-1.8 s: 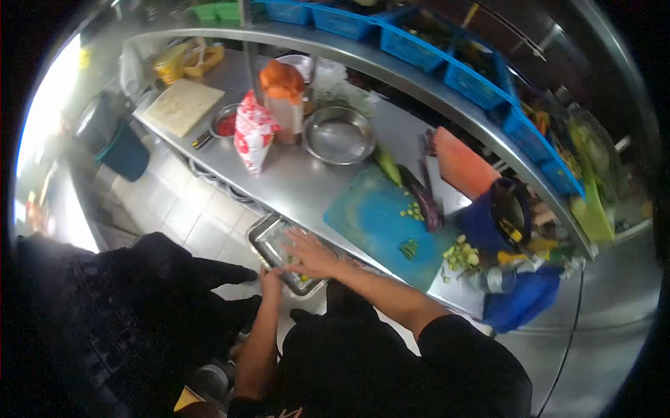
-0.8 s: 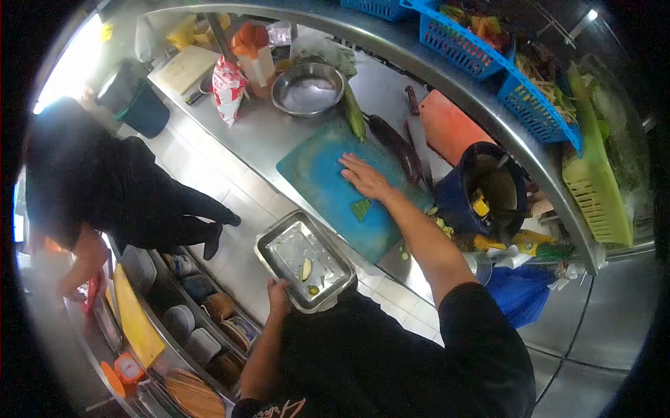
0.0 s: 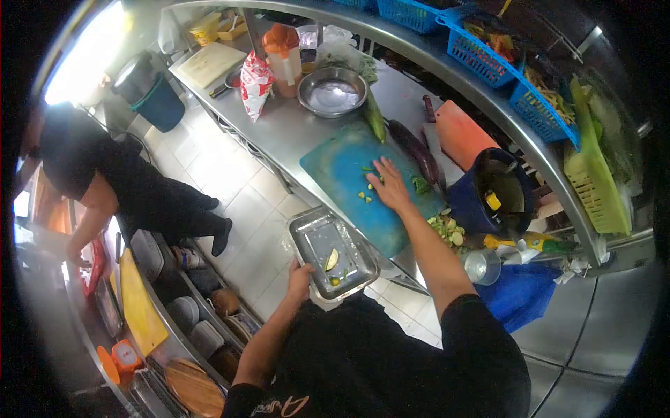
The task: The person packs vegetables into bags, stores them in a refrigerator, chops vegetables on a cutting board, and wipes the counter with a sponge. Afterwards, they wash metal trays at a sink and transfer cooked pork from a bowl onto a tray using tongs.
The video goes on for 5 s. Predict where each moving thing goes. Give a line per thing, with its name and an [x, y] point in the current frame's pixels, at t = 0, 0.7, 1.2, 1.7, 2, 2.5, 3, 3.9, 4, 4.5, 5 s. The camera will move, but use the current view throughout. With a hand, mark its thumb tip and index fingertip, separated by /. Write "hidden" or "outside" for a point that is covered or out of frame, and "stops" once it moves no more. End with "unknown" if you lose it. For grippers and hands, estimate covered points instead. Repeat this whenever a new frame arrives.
rectangular steel tray: [332, 254] [336, 257] [347, 275] [340, 281] [341, 276] [352, 293] [359, 295] [401, 293] stops
clear drinking glass: [482, 266] [482, 266] [482, 266] [478, 267] [474, 263] [395, 187] [382, 180] stops
pile of eggplant and okra trimmings: [446, 228] [446, 228] [446, 228] [446, 228] [446, 228] [446, 228] [453, 235] [440, 250] [439, 249] [436, 248] [430, 248]
small green vegetable scraps: [367, 190] [340, 259] [351, 276] [342, 287] [347, 281] [359, 298] [365, 301] [403, 295] [404, 295] hidden hidden
left hand: [312, 269]/[310, 252] [316, 270]/[315, 255] [321, 284]/[325, 267] [315, 292]/[318, 275] [322, 296]/[319, 279] [334, 316]/[329, 298] [337, 314]/[334, 299] [384, 294]/[384, 276] [384, 293]/[384, 275] [377, 293]/[376, 276] [379, 294]/[378, 276]
right hand: [371, 177]/[377, 162] [379, 230]/[381, 211] [413, 268]/[424, 254] [459, 274]/[490, 271] [462, 271]/[491, 258] [390, 205]/[416, 175] [415, 213]/[429, 193] [462, 247]/[473, 238] [454, 248]/[466, 238] [462, 260]/[473, 249] [459, 235]/[464, 230]

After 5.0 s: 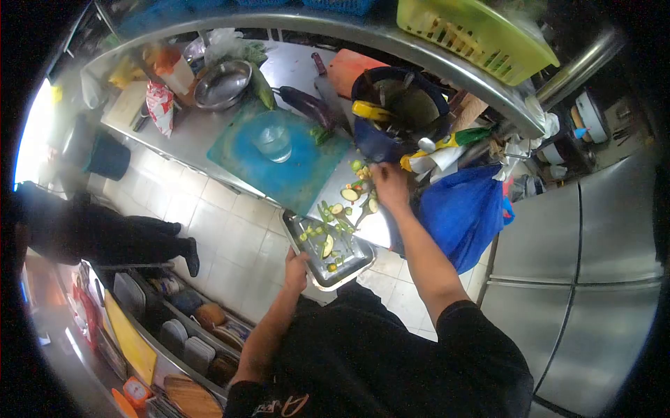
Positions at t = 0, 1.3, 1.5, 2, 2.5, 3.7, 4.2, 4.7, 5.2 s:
rectangular steel tray: [329, 247] [323, 249] [326, 250] [325, 251] [318, 250] [334, 256] [335, 284] [406, 316] [483, 236]
pile of eggplant and okra trimmings: [355, 194] [346, 195] [338, 208] [325, 245] [319, 246] [332, 254] [335, 278] [398, 309] [475, 228]
left hand: [308, 256]/[305, 238] [303, 261]/[299, 244] [306, 262]/[302, 244] [306, 264]/[302, 246] [301, 263]/[298, 246] [320, 275]/[314, 257] [323, 303]/[315, 290] [376, 339]/[368, 328] [365, 352]/[353, 345]
right hand: [372, 170]/[381, 164] [355, 178]/[362, 160] [337, 189]/[338, 170] [360, 195]/[369, 176] [341, 195]/[349, 174] [376, 191]/[376, 177] [373, 291]/[374, 280] [437, 323]/[432, 321] [494, 242]/[496, 236]

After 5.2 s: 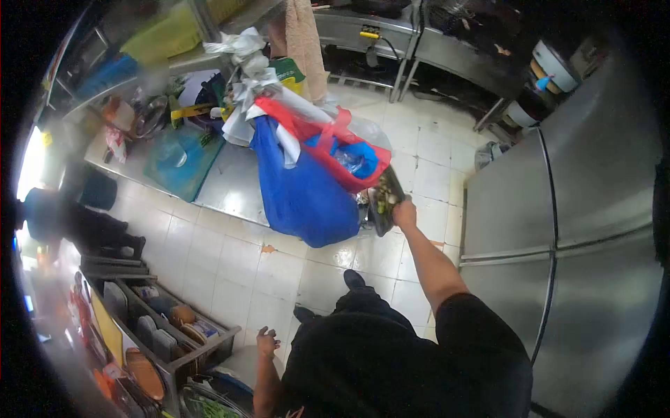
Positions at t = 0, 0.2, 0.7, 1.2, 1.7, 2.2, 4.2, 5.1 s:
rectangular steel tray: [384, 200] [372, 196] [374, 217] [315, 299] [247, 384] outside hidden hidden
left hand: [274, 333]/[267, 327] [294, 333]/[287, 328] [304, 354]/[297, 353] [316, 392]/[312, 391] outside outside unknown
right hand: [399, 204]/[403, 198] [383, 183]/[386, 172] [374, 202]/[378, 198] [355, 244]/[357, 240] [276, 376]/[275, 379] outside unknown

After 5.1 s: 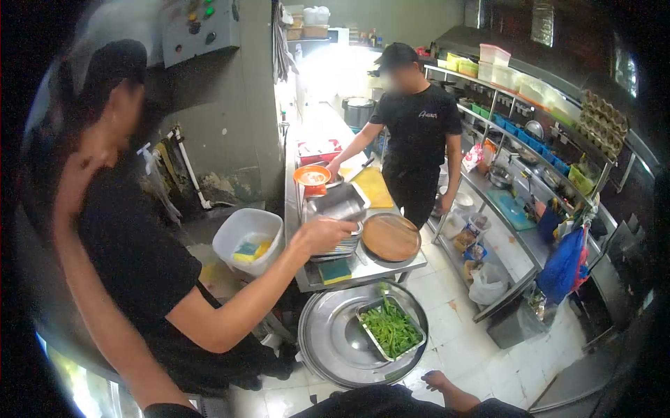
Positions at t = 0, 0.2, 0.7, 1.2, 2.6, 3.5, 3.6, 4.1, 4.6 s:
left hand: [100, 158]/[98, 158] [109, 143]/[108, 153] [122, 144]/[119, 148] [132, 189]/[121, 191] [124, 207]/[102, 192] [122, 192]/[104, 184] [119, 188]/[103, 183] [61, 183]/[39, 151] [126, 171]/[103, 175]

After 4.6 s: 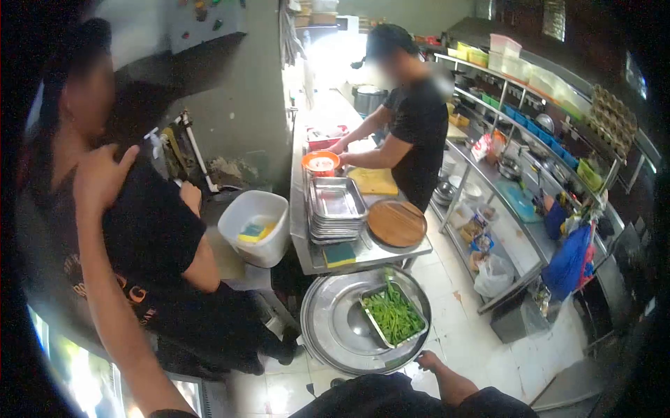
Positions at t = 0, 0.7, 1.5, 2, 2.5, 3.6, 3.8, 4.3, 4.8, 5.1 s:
yellow and green sponge: [339, 254] [339, 254] [339, 254] [359, 260] [380, 266] [551, 231] [551, 231] [548, 230] [555, 230] [539, 232]
left hand: [132, 149]/[110, 155] [153, 229]/[124, 203] unknown
right hand: [412, 360]/[416, 359] [440, 390]/[441, 389] unknown

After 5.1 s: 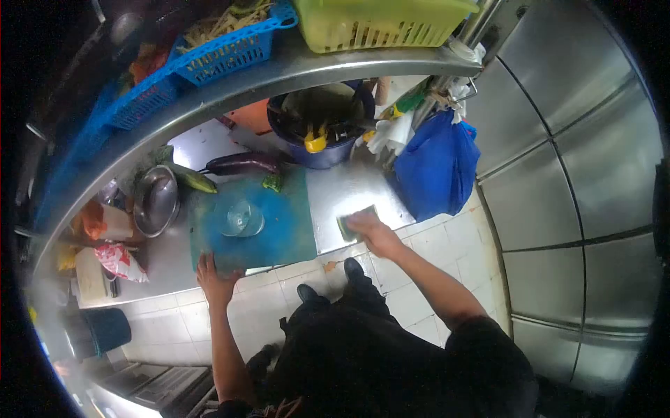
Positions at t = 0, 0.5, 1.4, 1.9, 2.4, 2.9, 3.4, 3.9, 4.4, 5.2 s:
yellow and green sponge: [356, 224] [364, 181] [350, 242] [329, 191] [400, 285] [450, 350] [478, 387] outside outside outside
left hand: [237, 272]/[210, 252] [235, 273]/[199, 251] [238, 274]/[203, 258] [253, 303]/[230, 300] unknown
right hand: [366, 228]/[354, 221] [377, 192]/[367, 179] [371, 254]/[354, 255] [343, 185]/[327, 187] unknown

